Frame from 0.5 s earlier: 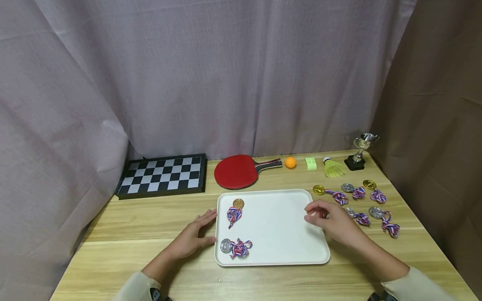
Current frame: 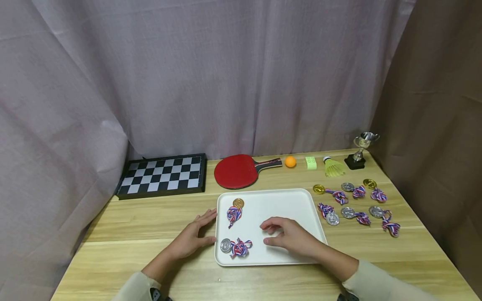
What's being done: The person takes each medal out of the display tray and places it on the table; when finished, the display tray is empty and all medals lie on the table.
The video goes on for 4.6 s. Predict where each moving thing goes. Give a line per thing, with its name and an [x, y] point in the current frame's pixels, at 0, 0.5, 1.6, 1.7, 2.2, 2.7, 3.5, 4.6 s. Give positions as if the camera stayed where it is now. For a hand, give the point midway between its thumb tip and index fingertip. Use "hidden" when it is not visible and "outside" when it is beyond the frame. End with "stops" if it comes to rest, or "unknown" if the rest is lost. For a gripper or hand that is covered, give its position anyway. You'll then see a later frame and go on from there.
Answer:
silver medal with striped ribbon: [235, 247] [235, 247] [247, 239] [248, 237] [255, 234] [264, 236] [340, 239] [343, 241]
right hand: [270, 233] [246, 242] [257, 233] [258, 230] [260, 227] [268, 230] [340, 229] [345, 232]

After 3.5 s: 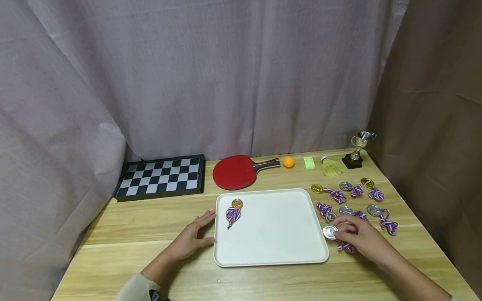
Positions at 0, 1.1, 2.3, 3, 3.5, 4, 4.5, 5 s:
bronze-gold medal with striped ribbon: [234, 212] [234, 212] [234, 212] [234, 212] [234, 212] [238, 213] [245, 209] [273, 213]
right hand: [338, 228] [343, 231] [283, 214] [249, 201] [243, 203] [246, 206] [254, 203] [277, 201]

